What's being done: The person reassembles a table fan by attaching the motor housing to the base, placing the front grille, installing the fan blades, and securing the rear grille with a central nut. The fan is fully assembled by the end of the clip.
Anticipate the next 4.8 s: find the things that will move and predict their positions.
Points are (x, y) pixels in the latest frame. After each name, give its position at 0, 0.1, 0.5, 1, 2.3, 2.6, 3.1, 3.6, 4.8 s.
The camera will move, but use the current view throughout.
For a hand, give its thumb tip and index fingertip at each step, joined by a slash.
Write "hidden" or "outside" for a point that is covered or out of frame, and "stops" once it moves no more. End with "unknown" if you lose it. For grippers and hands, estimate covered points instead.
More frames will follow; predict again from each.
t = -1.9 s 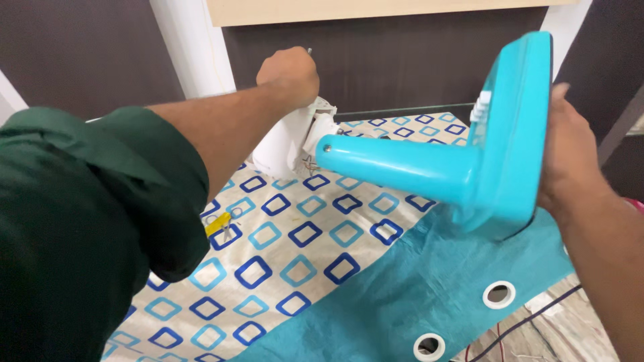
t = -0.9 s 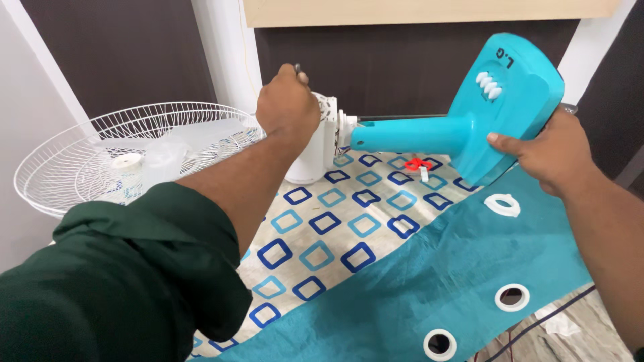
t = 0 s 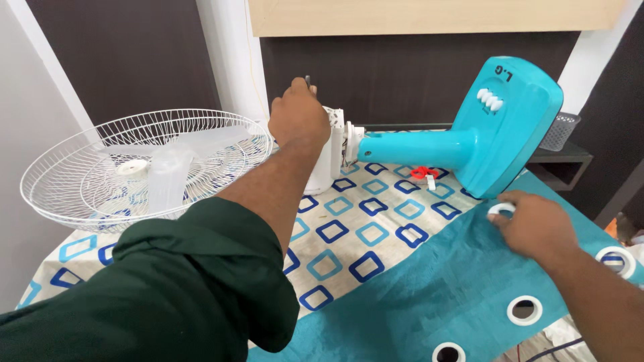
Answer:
teal fan stand with white motor: (438, 149) (438, 149) (440, 152) (436, 155) (454, 144) (457, 147) (454, 152) stops
white plastic ring nut: (501, 211) (486, 207) (458, 198) (446, 214) stops
small white knob screw: (431, 182) (431, 182) (431, 182) (431, 182) (431, 182) (431, 182) (431, 182) (431, 182) (438, 197)
left hand: (313, 90)/(307, 95) (315, 89)/(307, 94) (318, 106)/(310, 108) (318, 131)/(312, 130) (339, 155)/(293, 131) (340, 171)/(297, 146) (345, 206)/(294, 159) (331, 208)/(292, 157) (370, 189)/(368, 183)
right hand: (490, 217)/(500, 200) (474, 208)/(481, 197) (455, 184)/(449, 186) (481, 179)/(513, 167) (526, 175)/(557, 158) (514, 208)/(554, 189) (511, 222)/(572, 214) (425, 225)/(439, 205) (429, 200)/(440, 189)

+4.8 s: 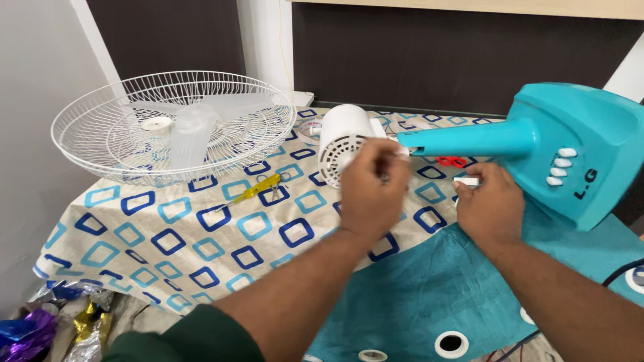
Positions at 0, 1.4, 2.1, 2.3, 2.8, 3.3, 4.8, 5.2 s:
teal fan stand with white motor: (488, 139) (487, 131) (488, 130) (489, 130) (499, 122) (483, 131) (501, 121) (485, 129)
small white knob screw: (466, 182) (411, 115) stops
left hand: (400, 164)/(398, 159) (420, 150)/(423, 147) (419, 150)/(425, 150) (419, 150)/(423, 149) stops
right hand: (457, 184)/(471, 173) (413, 121)/(415, 110) (407, 122)/(423, 113) (406, 123)/(416, 114) (422, 116)/(404, 98) (404, 128)/(409, 113) (420, 118)/(404, 111) (405, 127)/(417, 111)

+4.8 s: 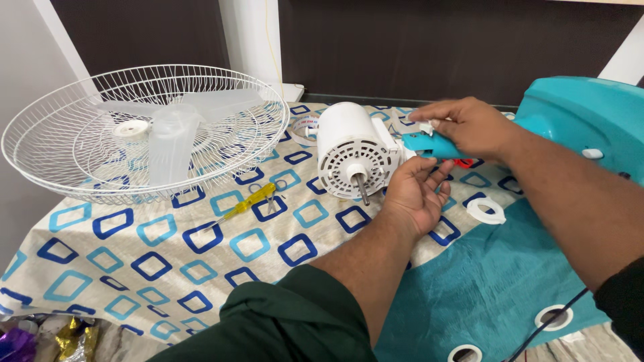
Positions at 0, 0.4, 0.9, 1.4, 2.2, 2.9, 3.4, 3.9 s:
teal fan stand with white motor: (528, 127) (510, 136) (522, 131) (511, 131) (514, 131) stops
right hand: (433, 122)/(414, 114) (415, 131)/(428, 113) (427, 134)/(424, 115) (427, 140)/(424, 110) (419, 141)/(427, 106) (424, 144)/(426, 98) (427, 140)/(427, 101) (427, 141)/(442, 112)

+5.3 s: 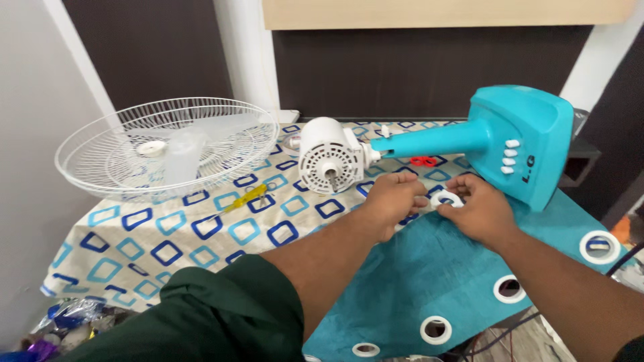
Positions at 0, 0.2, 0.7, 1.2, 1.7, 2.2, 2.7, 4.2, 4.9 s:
white plastic ring nut: (447, 200) (446, 203) (426, 189) (402, 186) (407, 189) (405, 187) (415, 187) hidden hidden
translucent fan blade: (185, 141) (185, 141) (185, 141) (185, 141) (190, 140) (186, 134) (160, 118) outside outside
white wire rear grille with slotted hub: (179, 153) (179, 153) (179, 153) (179, 153) (179, 153) (179, 153) (179, 153) (180, 147) (196, 93)
left hand: (424, 189)/(420, 179) (407, 199)/(404, 186) (321, 201)/(322, 196) (205, 158)/(197, 147) (207, 157)/(165, 136) (191, 155)/(180, 152) (169, 136)/(169, 129) outside outside
right hand: (437, 207)/(449, 184) (436, 210)/(448, 190) (416, 196)/(435, 176) (398, 194)/(407, 175) (402, 195)/(410, 185) (399, 194)/(409, 184) (400, 190)/(415, 183) (214, 187)/(217, 179) (228, 133)/(242, 120)

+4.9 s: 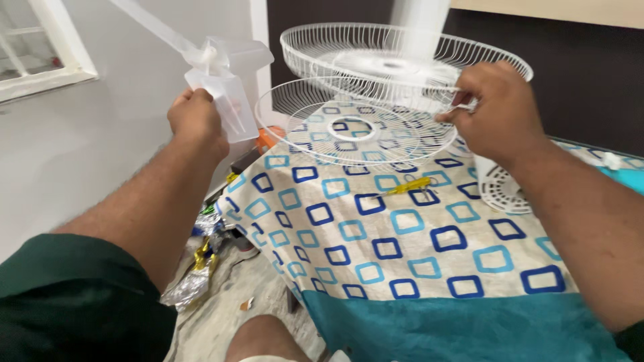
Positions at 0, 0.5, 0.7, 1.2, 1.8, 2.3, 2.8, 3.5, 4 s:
translucent fan blade: (208, 58) (339, 118) (341, 122) stops
white wire rear grille with slotted hub: (392, 66) (543, 58) (570, 82) (564, 122) (627, 117) outside (611, 102) (382, 111) (370, 124)
left hand: (206, 94)/(208, 85) (325, 114)/(326, 115) (331, 110)/(316, 119) (378, 79)/(391, 113) (497, 193)/(449, 145) (508, 188)/(503, 185) (490, 192)/(491, 172) (378, 137)/(377, 149) (362, 134)/(354, 171)
right hand: (435, 118)/(462, 109) (597, 142)/outside (638, 174)/outside outside outside outside outside outside outside

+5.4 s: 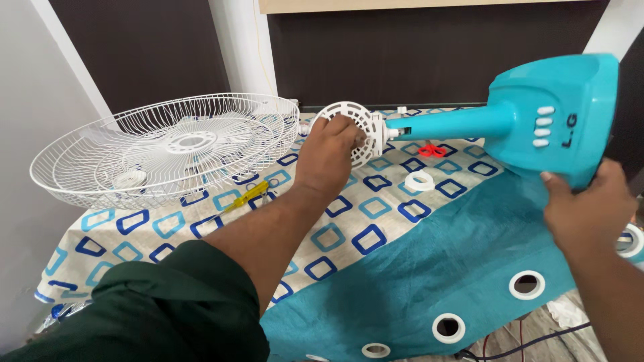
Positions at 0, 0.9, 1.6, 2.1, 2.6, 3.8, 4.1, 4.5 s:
teal fan stand with white motor: (475, 123) (487, 137) (487, 134) (473, 144) (492, 168) stops
white wire rear grille with slotted hub: (191, 142) (191, 142) (191, 142) (191, 142) (191, 142) (160, 47) (294, 12) (380, 56)
left hand: (348, 145)/(361, 140) (368, 71)/(360, 77) (359, 83)/(337, 69) (335, 129)/(316, 99) (224, 205)/(213, 210) (106, 143)/(138, 146) (166, 96)/(215, 109) (216, 73)/(263, 109)
right hand: (546, 179)/(577, 178) (587, 89)/(595, 88) (546, 135)/(550, 138) (512, 166)/(572, 168) (373, 202)/(373, 199) (372, 202)/(372, 199) (472, 103)/(433, 118) (611, 59)/(512, 40)

